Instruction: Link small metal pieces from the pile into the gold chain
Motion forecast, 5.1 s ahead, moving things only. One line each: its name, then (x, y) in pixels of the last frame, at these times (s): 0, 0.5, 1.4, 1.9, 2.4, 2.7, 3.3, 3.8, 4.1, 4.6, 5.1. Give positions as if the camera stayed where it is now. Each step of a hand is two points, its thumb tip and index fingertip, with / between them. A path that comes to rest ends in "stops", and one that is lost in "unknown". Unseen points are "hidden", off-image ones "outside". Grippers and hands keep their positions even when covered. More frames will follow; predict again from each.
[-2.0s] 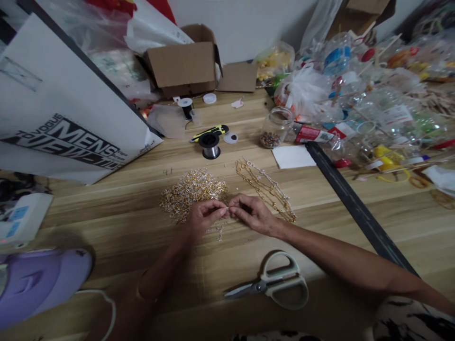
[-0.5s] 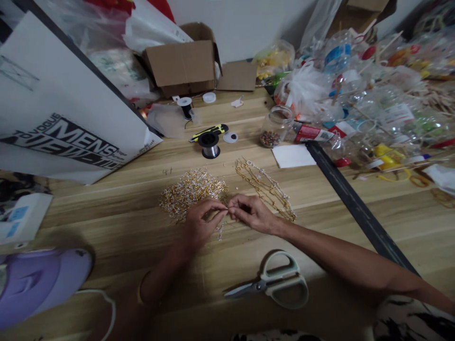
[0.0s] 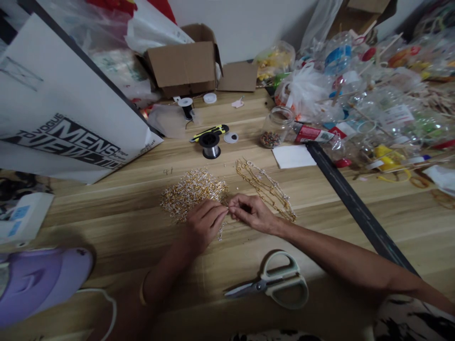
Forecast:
left hand: (226, 213)/(229, 213) (225, 212)/(227, 214) (221, 208)/(219, 205) (220, 208)/(218, 205) (223, 214)/(223, 208) (226, 217)/(225, 208) (227, 218)/(226, 207) (231, 223)/(227, 210) (232, 221)/(227, 211) (229, 218)/(226, 206) (227, 215)/(227, 214)

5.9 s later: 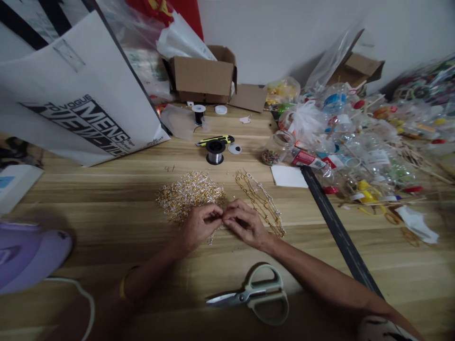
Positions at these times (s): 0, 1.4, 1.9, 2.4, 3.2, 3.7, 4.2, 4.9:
right hand: (226, 223)/(223, 224) (227, 218)/(224, 215) (226, 222)/(224, 214) (229, 219)/(226, 219) (228, 225)/(225, 225) (229, 222)/(224, 214) (229, 221)/(226, 220) (226, 225)/(225, 228)

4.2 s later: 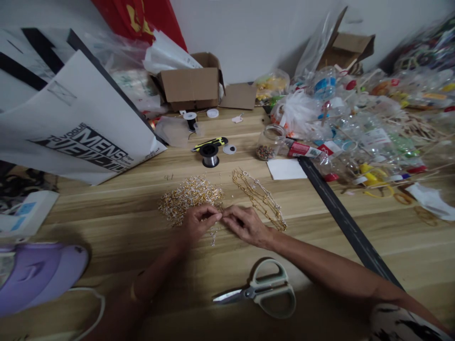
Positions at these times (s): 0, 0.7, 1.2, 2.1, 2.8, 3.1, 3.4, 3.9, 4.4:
left hand: (221, 216)/(219, 221) (217, 219)/(217, 221) (216, 228)/(216, 231) (215, 218)/(212, 219) (219, 218)/(217, 218) (220, 219)/(217, 216) (221, 221)/(220, 211) (221, 221)/(224, 212) (220, 220)/(225, 211)

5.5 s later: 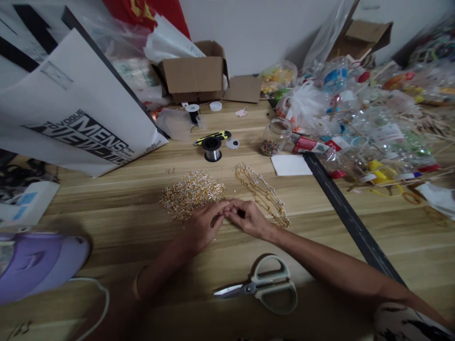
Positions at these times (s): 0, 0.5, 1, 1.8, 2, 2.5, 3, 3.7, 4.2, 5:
left hand: (222, 215)/(230, 205) (221, 214)/(228, 203) (221, 215)/(227, 202) (222, 215)/(228, 203) (222, 215)/(226, 207) (223, 215)/(223, 217) stops

